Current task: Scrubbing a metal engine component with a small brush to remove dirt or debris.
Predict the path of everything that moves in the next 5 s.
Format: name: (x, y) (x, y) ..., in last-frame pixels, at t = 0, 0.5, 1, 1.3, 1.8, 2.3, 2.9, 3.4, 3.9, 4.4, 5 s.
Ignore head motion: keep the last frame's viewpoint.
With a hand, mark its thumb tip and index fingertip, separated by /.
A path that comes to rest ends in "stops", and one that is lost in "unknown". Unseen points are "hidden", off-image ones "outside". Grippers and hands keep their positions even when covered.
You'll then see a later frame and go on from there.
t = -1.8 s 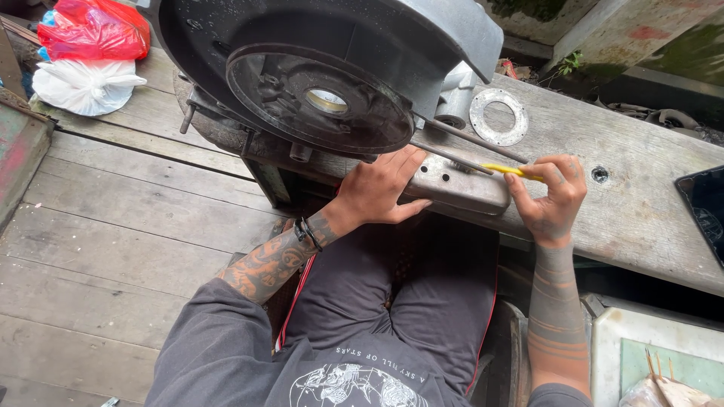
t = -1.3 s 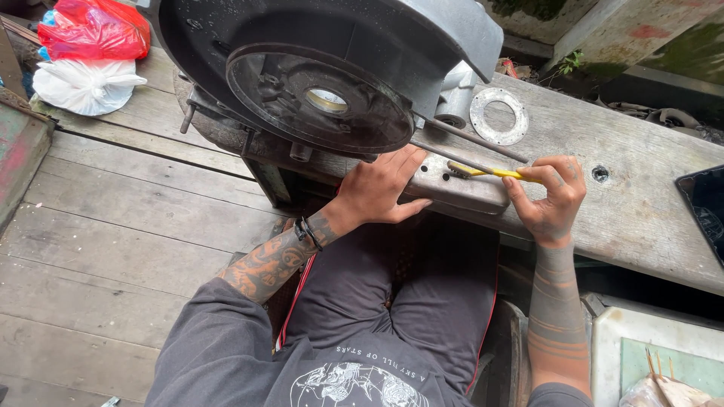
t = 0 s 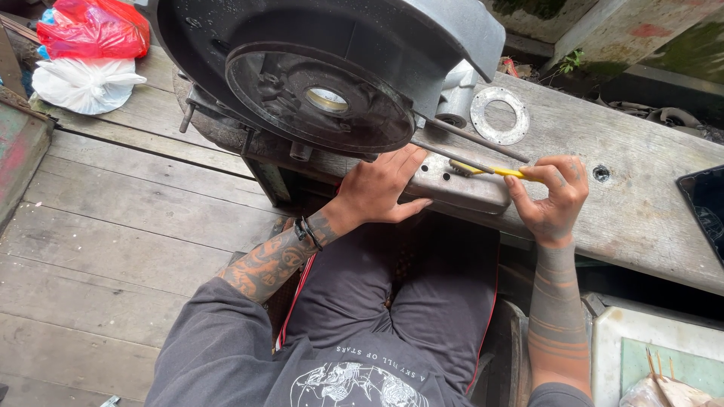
small yellow-handled wire brush: (498, 172) (499, 171) (501, 167) (500, 169) (519, 170) (512, 175) (545, 159) (546, 166) (515, 165) (500, 163) (510, 168)
oblong metal engine cover with holes: (452, 184) (453, 184) (452, 184) (454, 184) (454, 183) (452, 181) (458, 179) (456, 190) (462, 189) (468, 192) (466, 184)
left hand: (427, 204)/(423, 155) (426, 204)/(424, 156) (428, 204)/(424, 156) (427, 204)/(425, 156) (430, 200)/(423, 150) (429, 200)/(422, 151) (427, 194)/(432, 150) (419, 188)/(427, 151) (415, 177)/(419, 152) (474, 253)/(442, 148) (456, 244)/(453, 155)
right hand: (508, 171)/(523, 172) (509, 170)/(524, 172) (512, 168)/(527, 170) (510, 171)/(526, 171) (527, 173)/(544, 178) (514, 175)/(530, 180) (552, 163)/(564, 165) (550, 168)/(562, 173) (526, 172)/(527, 180) (513, 174)/(506, 184) (522, 175)/(513, 194)

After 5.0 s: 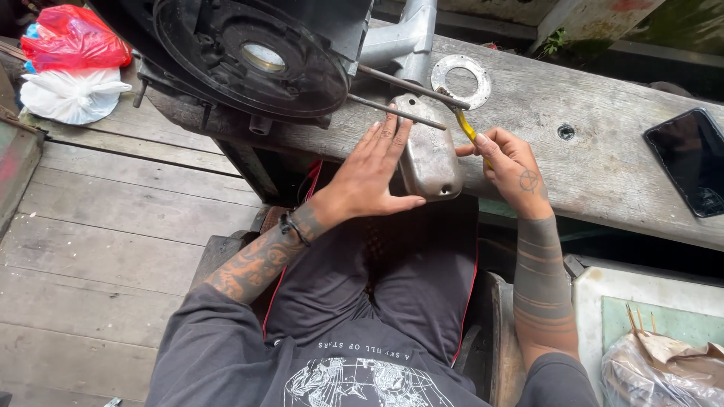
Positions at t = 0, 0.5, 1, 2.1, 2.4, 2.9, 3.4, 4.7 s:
small yellow-handled wire brush: (466, 127) (466, 126) (483, 137) (506, 111) (480, 117) (471, 130) (483, 141) (476, 139)
left hand: (424, 209)/(411, 119) (439, 211)/(427, 134) (431, 200)/(433, 133) (420, 188)/(422, 126) (421, 197)/(422, 129) (424, 214)/(413, 129) (405, 204)/(406, 109) (405, 201)/(410, 111)
right hand: (478, 132)/(473, 153) (478, 131)/(476, 154) (491, 141)/(504, 164) (514, 120)/(514, 134) (487, 123)/(485, 146) (478, 131)/(474, 157) (491, 120)/(498, 136) (481, 124)/(499, 143)

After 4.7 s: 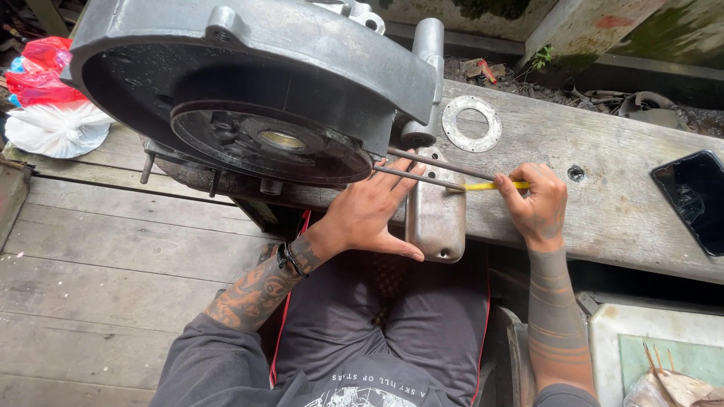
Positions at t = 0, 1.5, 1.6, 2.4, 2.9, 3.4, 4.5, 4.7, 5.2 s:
small yellow-handled wire brush: (489, 187) (480, 198) (480, 197) (481, 191) (479, 201) stops
right hand: (494, 173)/(511, 189) (482, 193)/(507, 194) (482, 192)/(506, 195) (486, 185)/(509, 192) (481, 193)/(506, 196) (482, 196)/(505, 197) stops

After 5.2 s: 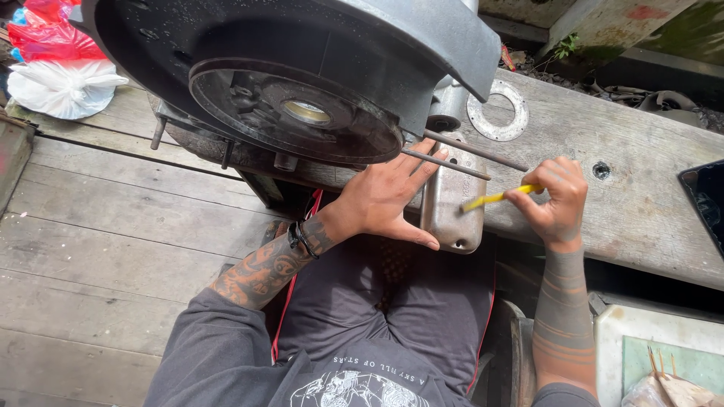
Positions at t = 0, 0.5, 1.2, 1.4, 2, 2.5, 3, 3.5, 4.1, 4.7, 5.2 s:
small yellow-handled wire brush: (499, 197) (501, 190) (497, 198) (505, 179) (500, 183) (501, 183) (503, 179) (505, 178) (504, 180) (499, 190) (499, 190)
right hand: (502, 191)/(525, 191) (506, 185)/(527, 188) (502, 185)/(522, 190) (510, 170)/(529, 183) (509, 175)/(529, 185) (510, 173)/(530, 186) (513, 173)/(532, 186) (514, 172)/(533, 187) (512, 178)/(530, 188) (505, 185)/(526, 192) (508, 184)/(526, 192)

